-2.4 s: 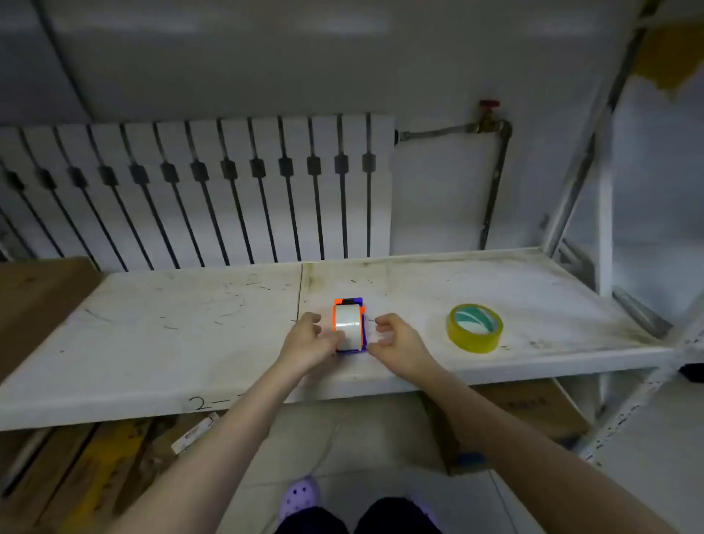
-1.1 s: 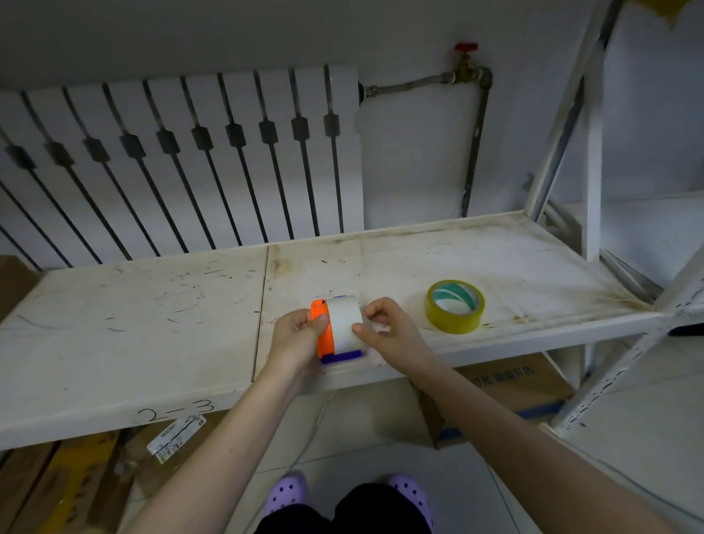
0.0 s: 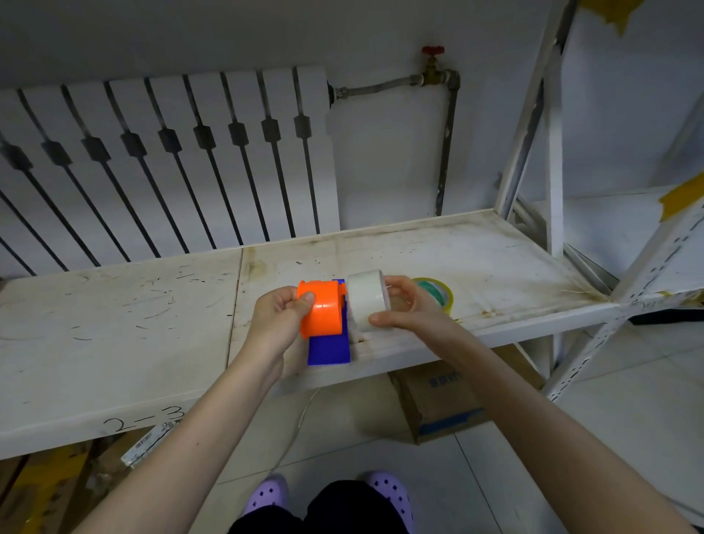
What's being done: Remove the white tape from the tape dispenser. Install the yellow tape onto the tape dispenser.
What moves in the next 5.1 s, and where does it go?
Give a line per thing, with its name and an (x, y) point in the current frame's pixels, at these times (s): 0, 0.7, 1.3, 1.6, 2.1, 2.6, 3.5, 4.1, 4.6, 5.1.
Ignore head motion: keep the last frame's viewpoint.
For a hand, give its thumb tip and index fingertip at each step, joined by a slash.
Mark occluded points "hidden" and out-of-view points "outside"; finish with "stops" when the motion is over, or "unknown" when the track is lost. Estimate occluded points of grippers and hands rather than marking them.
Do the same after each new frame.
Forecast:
orange and blue tape dispenser: (326, 319) (332, 304) (315, 297) (299, 300) (286, 291) (267, 272) (282, 339) (301, 331) (318, 325) (314, 332)
white tape roll: (368, 299) (497, 283) stops
yellow tape roll: (433, 295) (433, 295) (423, 297) (423, 299) (369, 260) (316, 279) (302, 329) (319, 320) (301, 324) (297, 327)
left hand: (312, 289)/(317, 296) (322, 273)/(327, 276) (305, 278)/(311, 280) (289, 282)/(295, 286) (275, 279)/(280, 283) (262, 282)/(263, 265) (272, 312)/(279, 308) (297, 299)/(309, 312) (316, 322)/(295, 318) (312, 321)/(303, 317)
right hand: (368, 318)/(377, 283) (483, 290)/(519, 268) (403, 308)/(414, 308) (417, 312)/(422, 322) (393, 251)/(383, 253) (340, 267)/(323, 274) (312, 318)/(308, 320) (312, 317)/(316, 305) (326, 352)/(311, 351) (312, 311)/(315, 306)

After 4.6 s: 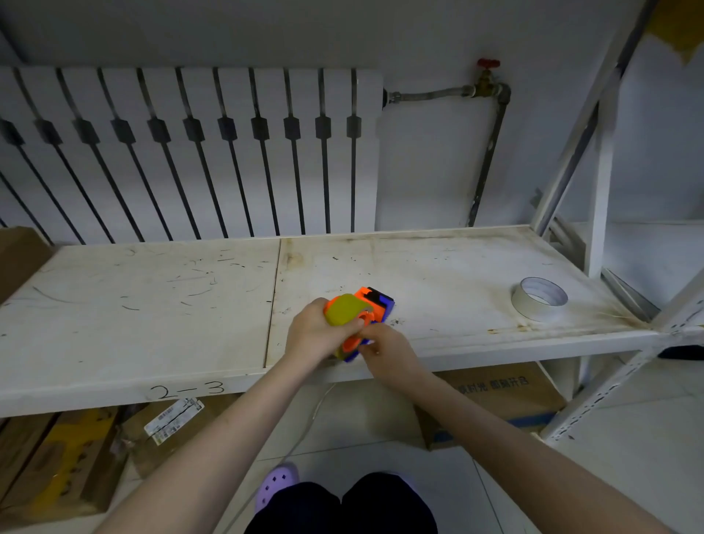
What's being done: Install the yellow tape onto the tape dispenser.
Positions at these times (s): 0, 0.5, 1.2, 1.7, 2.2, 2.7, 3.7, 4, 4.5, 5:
orange and blue tape dispenser: (361, 319) (358, 326) (357, 326) (356, 326) (353, 316) (352, 315) (354, 317) (359, 319) (360, 332) (363, 339)
yellow tape roll: (345, 317) (344, 319) (340, 329) (345, 326) (339, 336) (336, 337) (339, 337) (346, 328) (348, 322) (352, 326)
left hand: (362, 316)/(339, 310) (359, 315)/(348, 311) (335, 309)/(336, 313) (329, 347)/(345, 343) (337, 310)/(341, 313) (338, 309)/(347, 315) (338, 315)/(350, 321) (340, 324)/(340, 322) (362, 333)/(350, 309) (360, 341)/(351, 317)
right hand: (368, 346)/(352, 344) (360, 305)/(359, 301) (334, 336)/(356, 304) (341, 327)/(360, 302) (326, 366)/(350, 306) (323, 363)/(344, 311) (325, 360)/(346, 311) (330, 345)/(354, 308) (363, 291)/(361, 294) (368, 298)/(366, 306)

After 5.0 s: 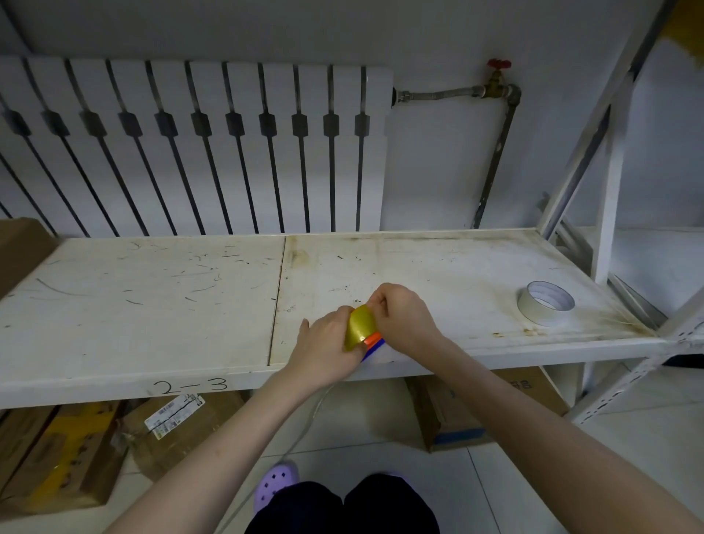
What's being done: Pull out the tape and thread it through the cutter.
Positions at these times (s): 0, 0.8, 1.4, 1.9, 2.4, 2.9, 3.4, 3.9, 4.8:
orange and blue tape dispenser: (368, 339) (360, 356) (363, 349) (372, 338) (372, 338) (371, 342) (373, 339) (372, 337) (340, 333)
yellow tape roll: (360, 326) (351, 331) (353, 328) (354, 330) (359, 326) (361, 325) (356, 331) (357, 329) (318, 327)
left hand: (366, 341)/(357, 317) (369, 336)/(356, 325) (367, 333)/(349, 318) (371, 341)/(348, 310) (377, 332)/(356, 300) (374, 337)/(354, 311) (366, 347)/(354, 308) (366, 342)/(353, 311) (315, 333)/(319, 300)
right hand: (375, 298)/(373, 306) (361, 308)/(359, 317) (361, 288)/(357, 302) (415, 306)/(409, 317) (401, 289)/(400, 292) (370, 275)/(367, 281) (434, 285)/(436, 288) (414, 262)/(410, 266) (428, 298)/(427, 301)

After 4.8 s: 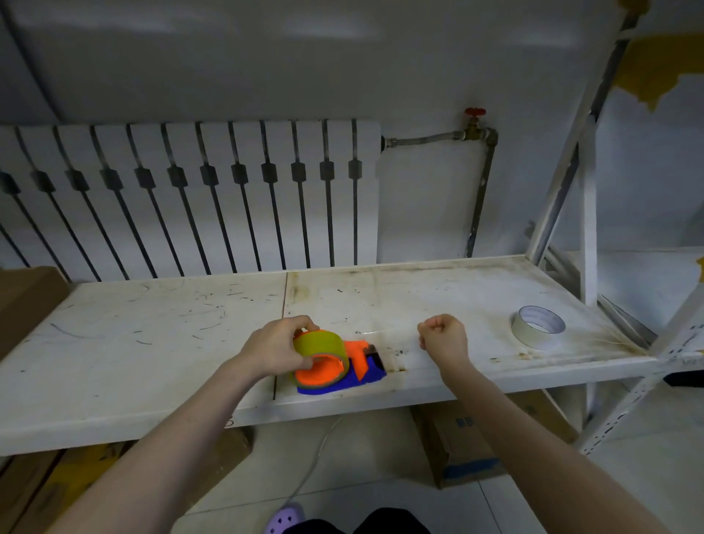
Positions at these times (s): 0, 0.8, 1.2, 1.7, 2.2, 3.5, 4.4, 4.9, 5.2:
orange and blue tape dispenser: (341, 364) (356, 366) (359, 370) (359, 372) (358, 373) (364, 368) (382, 342) stops
yellow tape roll: (320, 359) (304, 350) (305, 349) (304, 348) (304, 348) (311, 353) hidden hidden hidden
left hand: (317, 365)/(320, 333) (357, 363)/(368, 354) (355, 368)/(362, 369) (354, 366)/(357, 368) (348, 377)/(354, 375) (383, 388)/(371, 360) (399, 357)/(376, 331) (396, 351)/(371, 330) (395, 353)/(371, 331)
right hand: (423, 327)/(423, 329) (415, 348)/(421, 350) (413, 364)/(415, 363) (410, 371)/(414, 372) (410, 361)/(414, 363) (425, 357)/(430, 360) (427, 305)/(432, 307) (420, 301)/(425, 303) (425, 300)/(430, 303)

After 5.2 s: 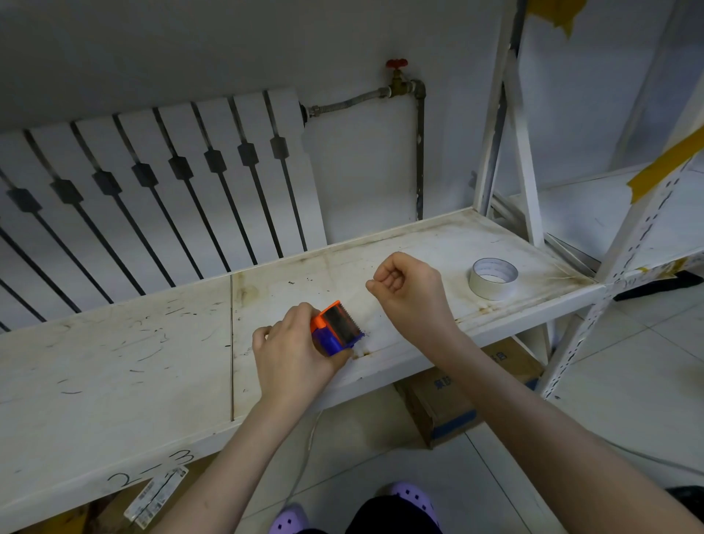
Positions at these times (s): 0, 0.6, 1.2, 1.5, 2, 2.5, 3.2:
orange and blue tape dispenser: (332, 330) (330, 334) (316, 345) (314, 346) (308, 337) (333, 315) (410, 279)
yellow tape roll: hidden (312, 346) (303, 360) (310, 366) (315, 364) (349, 334) (413, 291)
left hand: (350, 343)/(319, 326) (355, 351)/(322, 322) (338, 354)/(306, 322) (334, 352)/(300, 319) (310, 324)/(284, 304) (310, 279)/(309, 294) (299, 308)/(293, 301)
right hand: (370, 281)/(375, 283) (372, 296)/(380, 299) (337, 317)/(341, 324) (327, 311)/(335, 331) (319, 321)/(311, 303) (325, 368)/(359, 290) (393, 310)/(433, 270)

